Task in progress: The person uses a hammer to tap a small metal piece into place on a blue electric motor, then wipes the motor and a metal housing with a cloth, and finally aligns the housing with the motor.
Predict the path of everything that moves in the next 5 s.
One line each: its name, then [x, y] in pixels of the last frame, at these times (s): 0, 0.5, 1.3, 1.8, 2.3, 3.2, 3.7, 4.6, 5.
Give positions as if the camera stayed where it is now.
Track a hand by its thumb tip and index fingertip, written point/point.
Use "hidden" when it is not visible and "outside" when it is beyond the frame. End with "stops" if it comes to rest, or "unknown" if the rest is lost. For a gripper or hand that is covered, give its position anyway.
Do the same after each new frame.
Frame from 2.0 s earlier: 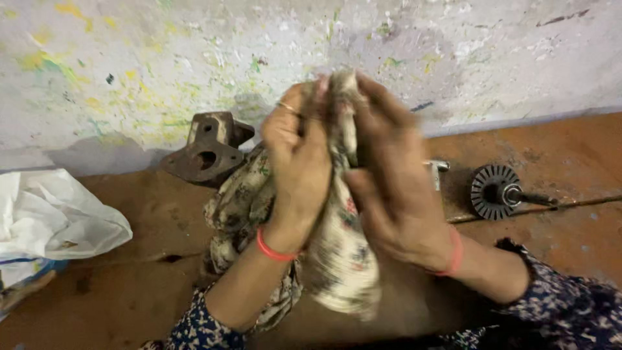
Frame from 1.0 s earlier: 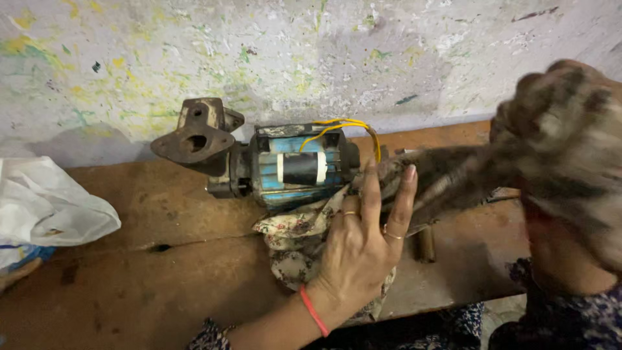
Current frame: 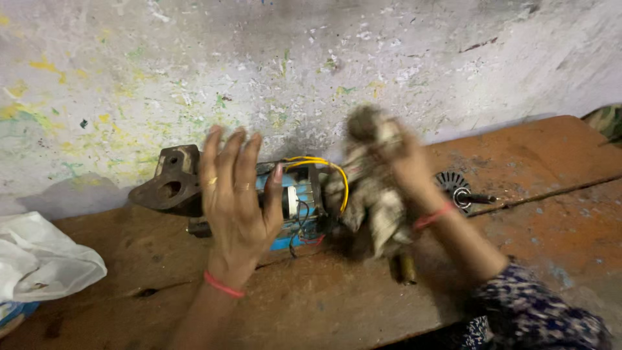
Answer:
dirty floral cloth: [374, 190] [345, 226] [383, 214] [331, 228] [330, 222] [361, 188] [341, 240] [352, 253] [353, 256]
blue electric pump motor with metal housing: [262, 199] [253, 195] [252, 210] [239, 205] [237, 203] stops
left hand: [277, 168]/[257, 141] [284, 162]/[281, 158] [260, 173]/[263, 164] [237, 164]/[242, 159] [238, 164]/[242, 159] [235, 162]/[240, 157] [237, 162]/[243, 157] [239, 160]/[244, 154] [240, 159]/[243, 152]
right hand: [377, 154]/[376, 127] [323, 177]/[318, 157] [388, 166]/[386, 150] [339, 197]/[320, 173] [335, 199]/[303, 181] [365, 150]/[353, 129] [335, 208]/[337, 192] [354, 242]/[345, 214] [333, 253]/[324, 228]

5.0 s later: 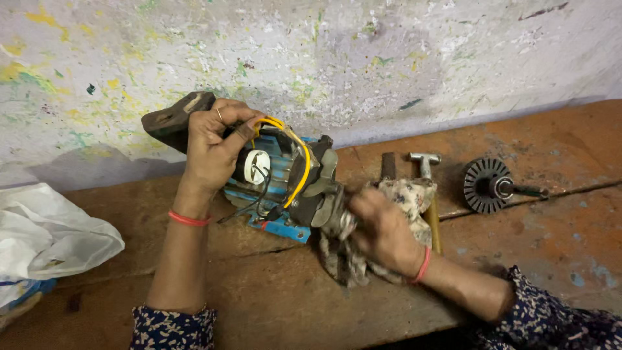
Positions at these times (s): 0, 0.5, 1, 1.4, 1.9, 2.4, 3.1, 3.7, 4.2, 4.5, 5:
dirty floral cloth: [374, 233] [374, 240] [371, 236] [361, 242] [356, 247] [371, 188] [359, 195] [392, 176] [367, 203] [369, 215] [376, 230]
right hand: [353, 229]/[344, 203] [353, 233]/[345, 212] [351, 246]/[338, 208] [342, 233]/[327, 201] [342, 236]/[331, 209] [355, 195]/[329, 156] [335, 192]/[312, 171] [399, 108]/[379, 98] [353, 150]/[352, 122] [353, 170]/[339, 142] [373, 193]/[363, 158]

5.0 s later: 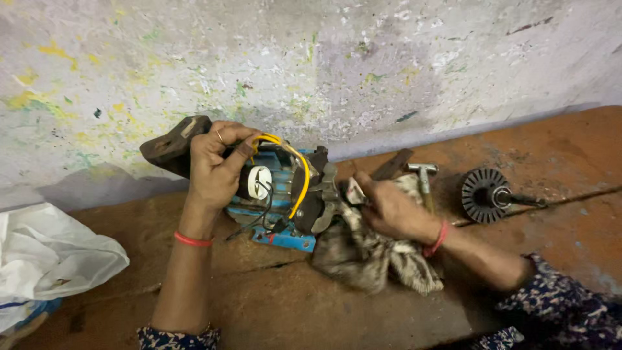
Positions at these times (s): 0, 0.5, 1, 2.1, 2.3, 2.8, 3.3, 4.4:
dirty floral cloth: [374, 243] [376, 251] [368, 262] [366, 237] [355, 240] [352, 210] [379, 191] [408, 194]
blue electric pump motor with metal housing: [255, 185] [256, 185] [251, 183] [267, 167] [271, 174] [270, 182] [281, 200] [281, 177]
left hand: [255, 143]/[258, 139] [256, 143]/[259, 138] [255, 138]/[255, 133] [111, 169]/[107, 151] [153, 157]/[188, 153] [186, 224]/[208, 199] [309, 281]/[226, 228] [345, 202]/[296, 170]
right hand: [370, 206]/[359, 172] [357, 233]/[345, 210] [360, 234]/[361, 219] [369, 185]/[376, 152] [357, 193]/[362, 178] [339, 155]/[332, 145] [357, 144]/[360, 123] [367, 170]/[348, 136]

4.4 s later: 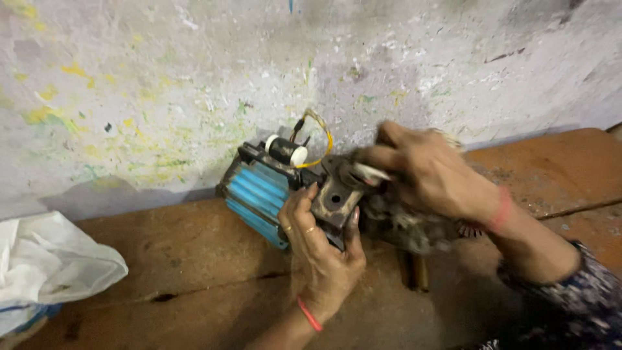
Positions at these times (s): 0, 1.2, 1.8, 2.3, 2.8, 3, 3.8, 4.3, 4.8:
dirty floral cloth: [408, 209] [411, 208] [385, 249] [387, 248] [384, 257] [384, 252] [376, 269] [442, 194] [193, 159]
blue electric pump motor with metal housing: [294, 192] [305, 187] [310, 188] [310, 181] [307, 183] [306, 177] [307, 184] [319, 197] [319, 197]
left hand: [352, 215]/[309, 186] [370, 250]/[304, 176] [338, 215]/[338, 178] [342, 212]/[338, 178] [340, 212]/[336, 178] [341, 209]/[335, 176] [341, 214]/[335, 180] [439, 223]/[409, 156] [188, 163]/[148, 125]
right hand: [372, 187]/[355, 157] [414, 188]/[412, 166] [369, 253]/[366, 229] [376, 243]/[367, 224] [363, 243]/[365, 215] [365, 237]/[375, 206] [364, 241]/[368, 228] [429, 141]/[429, 122] [428, 167]/[421, 159]

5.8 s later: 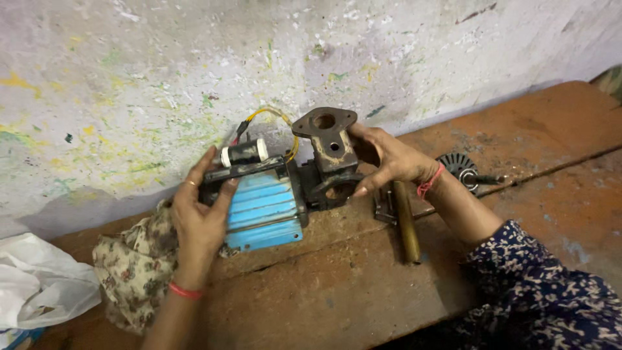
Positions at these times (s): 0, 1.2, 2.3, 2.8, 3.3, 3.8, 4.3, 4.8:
flat dark brown strip: hidden [370, 151] [348, 170] [348, 177] [343, 176] [344, 173] [345, 170] [337, 176]
left hand: [232, 184]/[211, 154] [228, 197]/[212, 185] [250, 181]/[239, 167] [245, 183]/[236, 169] stops
right hand: [359, 191]/[347, 123] [379, 145]/[381, 134] [360, 184]/[362, 173] [355, 200]/[332, 167] [338, 200]/[335, 187] [345, 206]/[338, 166] [346, 194]/[339, 165] [348, 202]/[337, 177]

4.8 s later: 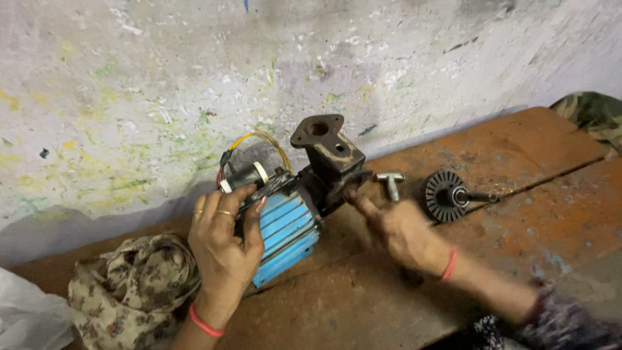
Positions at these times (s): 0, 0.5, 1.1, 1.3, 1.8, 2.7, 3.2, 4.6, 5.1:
blue electric pump motor with metal housing: [290, 207] [290, 208] [293, 222] [291, 230] [290, 230] [288, 225] stops
flat dark brown strip: [352, 194] [349, 191] [357, 196] [351, 208] [344, 202] [352, 198] [371, 199] [356, 195] [356, 190]
left hand: [257, 202]/[249, 189] [260, 200]/[250, 184] [359, 167]/[345, 142] [360, 171]/[344, 144] [358, 170]/[342, 147] [357, 168]/[340, 146] stops
right hand: [359, 220]/[347, 195] [356, 212]/[346, 192] [360, 230]/[351, 199] [352, 234]/[340, 199] [347, 221]/[343, 201] [368, 226]/[348, 192] [381, 207]/[374, 193] [360, 199]/[360, 208] [346, 207]/[342, 207]

